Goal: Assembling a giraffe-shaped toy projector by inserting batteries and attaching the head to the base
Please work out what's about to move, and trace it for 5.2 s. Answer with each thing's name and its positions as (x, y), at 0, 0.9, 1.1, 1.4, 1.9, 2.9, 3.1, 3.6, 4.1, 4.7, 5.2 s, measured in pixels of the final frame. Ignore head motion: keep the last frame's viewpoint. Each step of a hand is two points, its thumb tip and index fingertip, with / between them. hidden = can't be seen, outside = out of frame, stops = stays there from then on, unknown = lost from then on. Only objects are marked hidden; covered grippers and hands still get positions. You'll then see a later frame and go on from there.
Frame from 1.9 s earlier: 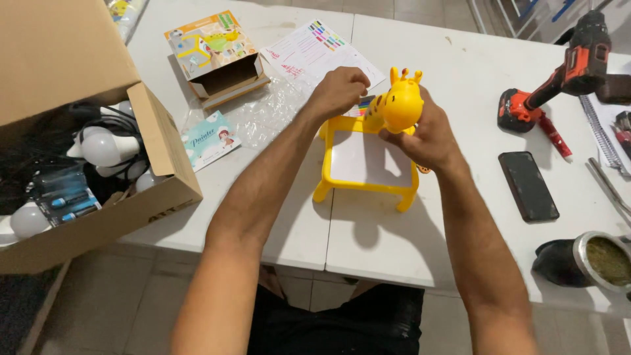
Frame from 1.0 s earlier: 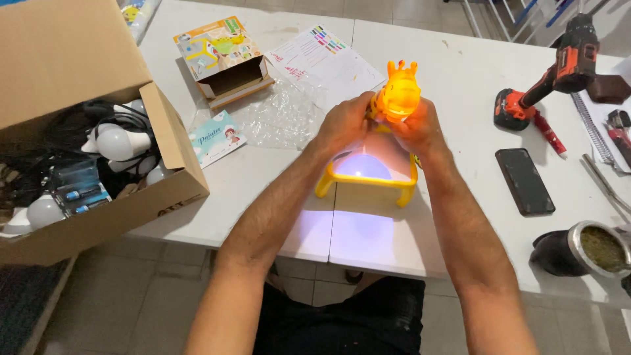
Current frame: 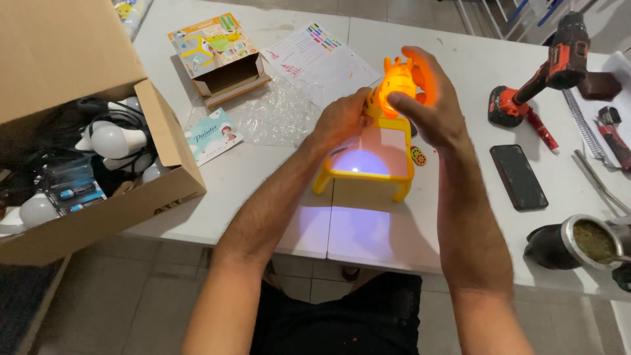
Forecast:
left hand: (367, 119)/(373, 101) (368, 122)/(372, 100) (369, 123)/(373, 103) (371, 123)/(379, 93) (376, 118)/(382, 95) (377, 118)/(377, 97) (376, 118)/(377, 98) (373, 112)/(375, 99) (372, 112)/(374, 98) (376, 112)/(378, 95) (289, 206)/(288, 196)
right hand: (394, 97)/(406, 51) (382, 124)/(405, 65) (384, 122)/(406, 63) (434, 100)/(434, 68) (375, 124)/(410, 102) (380, 121)/(416, 96) (374, 123)/(413, 96) (389, 119)/(387, 108) (402, 112)/(377, 109) (397, 108)/(381, 116) (470, 272)/(455, 275)

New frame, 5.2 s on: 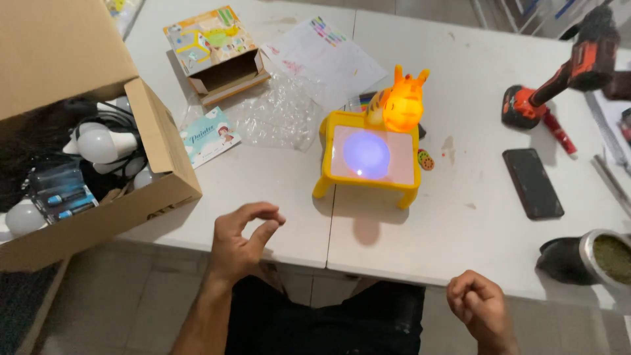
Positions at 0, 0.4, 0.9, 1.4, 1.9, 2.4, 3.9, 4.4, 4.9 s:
small orange slide disc: (427, 163) (427, 163) (430, 161) (447, 151) (400, 148) (395, 148) hidden hidden hidden
left hand: (278, 219)/(278, 208) (321, 182)/(315, 185) (341, 131)/(340, 110) (342, 136)/(339, 113) (367, 128)/(410, 79) (366, 132)/(415, 80) (390, 139)/(409, 66) (336, 105)/(328, 60) (335, 178)/(332, 117)
right hand: (472, 292)/(456, 294) (443, 209)/(449, 201) (428, 164)/(431, 161) (446, 152)/(453, 150) (395, 159)/(409, 154) (389, 157)/(403, 154) (391, 138)/(419, 74) (390, 146)/(417, 63) (391, 144)/(421, 70)

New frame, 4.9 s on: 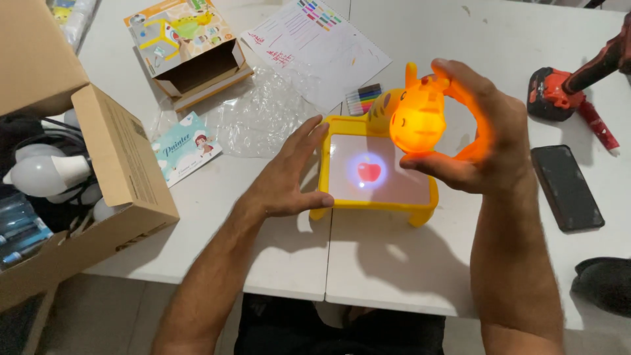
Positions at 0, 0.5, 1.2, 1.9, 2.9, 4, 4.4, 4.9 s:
left hand: (333, 202)/(327, 124) (333, 199)/(332, 132) (333, 198)/(333, 134) (333, 198)/(334, 136) stops
right hand: (404, 165)/(445, 66) (406, 159)/(445, 71) (408, 173)/(449, 59) (418, 182)/(466, 33) (402, 154)/(408, 73) (463, 169)/(448, 53) (432, 174)/(436, 95) (431, 179)/(453, 56)

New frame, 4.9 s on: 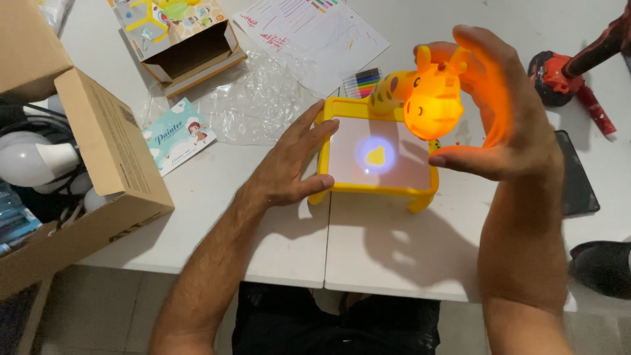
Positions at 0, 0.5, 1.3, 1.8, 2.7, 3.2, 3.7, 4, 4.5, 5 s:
yellow giraffe toy projector: (394, 131) (394, 130) (393, 128) (394, 130) (393, 131) (393, 131) (393, 133) (399, 134) (400, 138) (406, 144)
left hand: (332, 180)/(336, 123) (331, 180)/(335, 122) (331, 179)/(335, 123) (331, 179)/(333, 120) (330, 180)/(332, 121) (331, 181)/(332, 120) (332, 180)/(333, 121) (336, 182)/(340, 118) (368, 170)/(361, 96) (457, 135)/(495, 68)
right hand: (435, 163)/(460, 32) (408, 154)/(449, 36) (426, 150)/(465, 34) (423, 157)/(463, 32) (419, 156)/(464, 33) (416, 146)/(464, 41) (412, 136)/(449, 73) (400, 134)/(439, 87) (443, 133)/(427, 114) (437, 133)/(415, 119)

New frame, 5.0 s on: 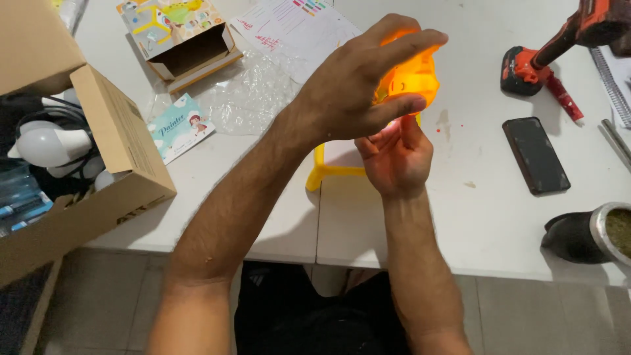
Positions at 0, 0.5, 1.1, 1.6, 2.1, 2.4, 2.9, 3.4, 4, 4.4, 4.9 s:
right hand: (409, 108)/(389, 97) (408, 107)/(396, 92) (408, 109)/(407, 79) (409, 108)/(409, 82) (413, 108)/(407, 85) (417, 105)/(405, 82) (413, 107)/(407, 81) (410, 107)/(407, 84) (410, 107)/(410, 82) (404, 110)/(412, 85) (404, 111)/(412, 91)

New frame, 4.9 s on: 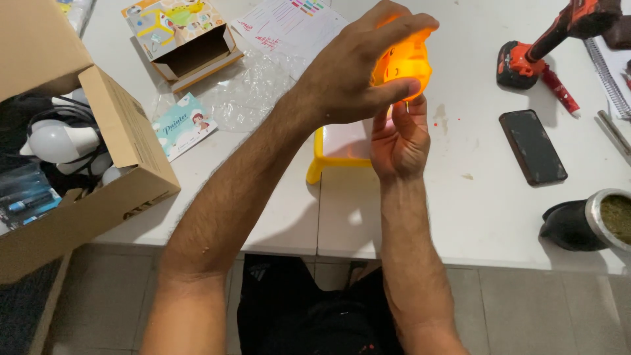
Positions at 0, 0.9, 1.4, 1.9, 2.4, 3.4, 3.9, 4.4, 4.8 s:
right hand: (400, 102)/(407, 82) (407, 98)/(397, 87) (403, 101)/(406, 72) (409, 95)/(401, 71) (404, 99)/(395, 79) (416, 86)/(381, 77) (420, 88)/(379, 79) (417, 86)/(380, 82) (408, 87)/(380, 89)

